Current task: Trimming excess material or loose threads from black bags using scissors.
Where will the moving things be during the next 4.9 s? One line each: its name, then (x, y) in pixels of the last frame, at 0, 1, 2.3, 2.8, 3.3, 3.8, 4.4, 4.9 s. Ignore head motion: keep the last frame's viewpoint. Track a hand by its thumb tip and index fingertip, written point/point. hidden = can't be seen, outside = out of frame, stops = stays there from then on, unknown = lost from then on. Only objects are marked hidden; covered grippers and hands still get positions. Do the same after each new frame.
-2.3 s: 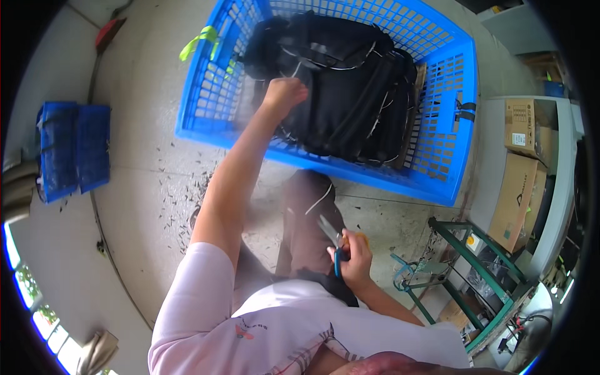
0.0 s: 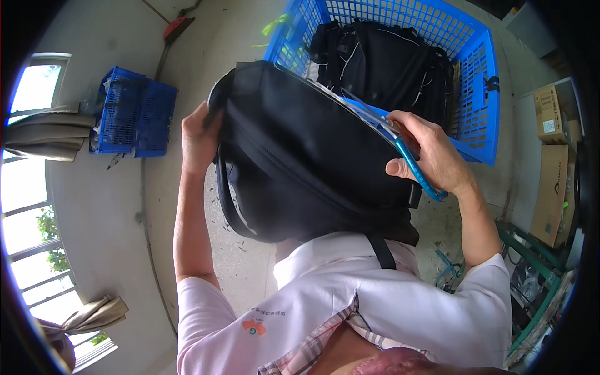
scissors with teal and orange handles: (394, 134) (352, 154) (354, 127) (328, 127) (320, 118) (328, 104) (284, 73) hidden
black backpack: (309, 159) (252, 190) (220, 223) (222, 229) (221, 220) (234, 213) (256, 191) (183, 108)
left hand: (219, 113)/(223, 97) (187, 165)/(186, 151) (203, 167)/(205, 147) (201, 164)/(215, 145) (208, 158)/(221, 143) (230, 162)/(233, 142) (198, 143)/(186, 112) (159, 146)/(161, 122)
right hand: (380, 176)/(390, 126) (344, 200)/(358, 153) (340, 187)/(347, 111) (326, 186)/(334, 118) (318, 169)/(331, 113) (328, 159)/(332, 98) (287, 123)/(268, 83) outside

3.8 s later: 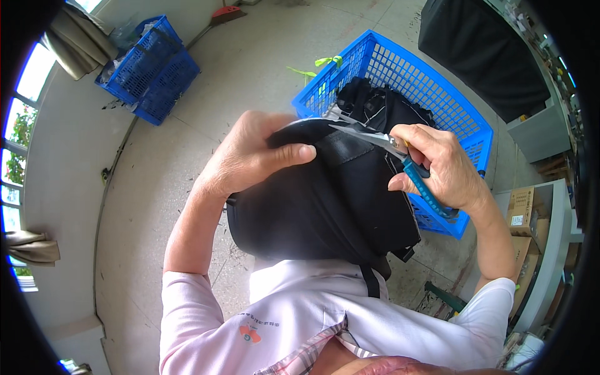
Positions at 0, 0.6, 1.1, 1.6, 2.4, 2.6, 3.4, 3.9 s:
scissors with teal and orange handles: (399, 150) (381, 116) (506, 89) (437, 175) (423, 172) (424, 171) (424, 179) (424, 177)
black backpack: (319, 197) (322, 188) (347, 97) (322, 191) (326, 200) (326, 201) (334, 213) (332, 214)
left hand: (321, 157)/(305, 142) (284, 126)/(273, 95) (227, 107)/(234, 88) (260, 154)/(270, 141) (289, 168)/(301, 151) (290, 178)/(300, 155) (300, 194)/(308, 161) (304, 194)/(312, 165)
right hand: (386, 185)/(401, 147) (366, 149)/(363, 115) (460, 100)/(450, 54) (413, 207)/(427, 151) (413, 202)/(430, 170) (413, 205)/(426, 168) (416, 215)/(418, 170) (422, 206)/(427, 167)

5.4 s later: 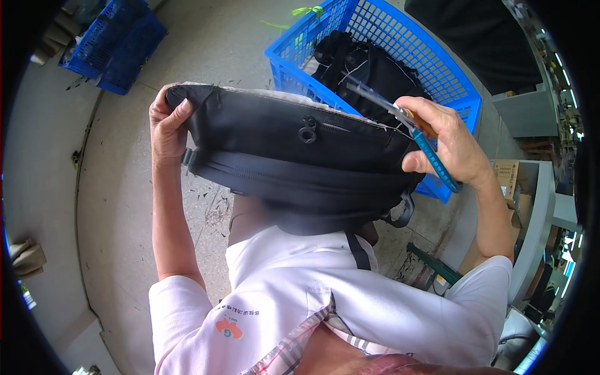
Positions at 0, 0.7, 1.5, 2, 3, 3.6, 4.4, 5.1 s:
scissors with teal and orange handles: (412, 127) (419, 140) (390, 126) (380, 117) (346, 112) (320, 113) (305, 120) (270, 124)
black backpack: (298, 157) (299, 158) (293, 159) (290, 160) (283, 163) (271, 168) (264, 175) (262, 182)
left hand: (190, 102)/(186, 87) (194, 100)/(191, 85) (191, 115)/(186, 99) unknown
right hand: (397, 171)/(398, 115) (411, 175)/(424, 138) (384, 164)/(398, 120) (382, 162)/(388, 110) (345, 152)/(352, 98) (318, 146)/(323, 94) (306, 156)/(305, 109) (278, 186)/(279, 113)

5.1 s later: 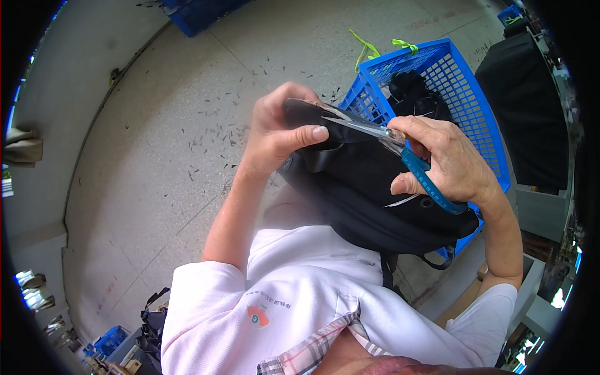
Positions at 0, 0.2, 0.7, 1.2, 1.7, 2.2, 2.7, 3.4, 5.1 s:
scissors with teal and orange handles: (397, 142) (395, 140) (394, 137) (394, 141) (493, 144) (498, 90) (474, 86) (365, 75) (272, 93)
black backpack: (367, 186) (368, 185) (373, 187) (373, 189) (371, 94) (359, 89) (355, 121) (298, 215) outside
left hand: (329, 133)/(315, 109) (332, 133)/(316, 110) (347, 141)/(329, 112) (347, 137)/(330, 112) (200, 19)/(216, 10) (247, 62)/(254, 64) (261, 107)/(267, 109) (285, 113)/(234, 112) unknown
right hand: (390, 196)/(399, 135) (385, 191)/(398, 139) (383, 181)/(394, 138) (383, 176)/(404, 147) (504, 126)/(475, 109) (478, 60)/(462, 41) (464, 91)/(450, 87) (338, 130)/(317, 72) (264, 126)/(218, 94)

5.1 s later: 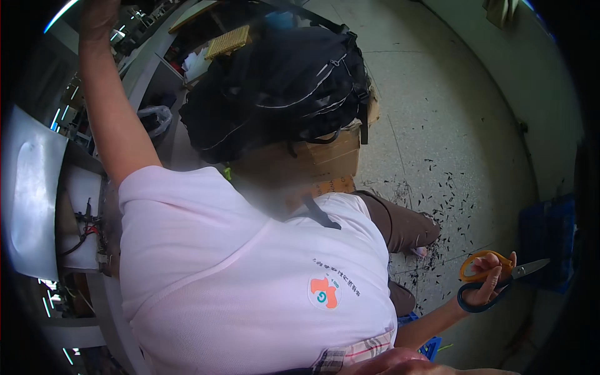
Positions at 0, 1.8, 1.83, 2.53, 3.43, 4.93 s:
scissors with teal and orange handles: (504, 275) (322, 351) (316, 345) (319, 313) outside (383, 366)
black backpack: (385, 366) (385, 366) (385, 366) outside outside outside
left hand: outside (445, 256)/(447, 263) (436, 282)/(437, 288) (382, 362)/(385, 362) outside (472, 338)/(470, 339)
right hand: (499, 267)/(513, 251) (333, 340)/(328, 351) (328, 335)/(321, 346) (325, 308)/(317, 320) (355, 369)/outside (380, 348)/(386, 367)

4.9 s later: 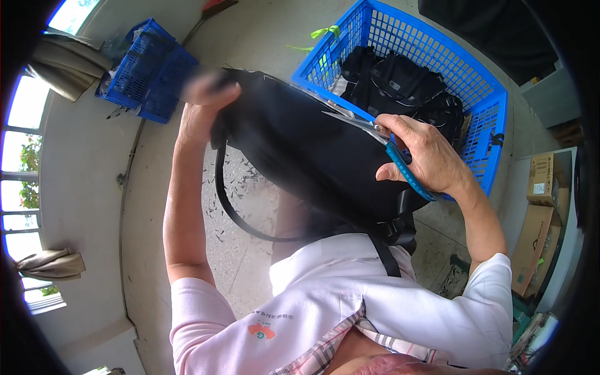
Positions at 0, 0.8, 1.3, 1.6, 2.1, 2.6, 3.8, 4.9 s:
scissors with teal and orange handles: (385, 138) (385, 123) (368, 92) (372, 94) (379, 89) (396, 76) (432, 30) (455, 136)
black backpack: (314, 155) (264, 168) (251, 192) (258, 194) (273, 184) (288, 178) (345, 132) (325, 183)
left hand: (239, 87)/(244, 85) (245, 87)/(248, 84) (278, 74)/(277, 80) (287, 74)/(283, 80) (302, 71)/(296, 80) (330, 67)/(316, 76) (242, 101)/(250, 83) (319, 129)/(304, 122)
right hand: (373, 180)/(381, 127) (366, 155)/(374, 108) (354, 136)/(368, 82) (358, 132)/(374, 90) (366, 124)/(377, 79) (388, 113)/(391, 57) (400, 58)/(395, 17) (433, 172)/(447, 113)

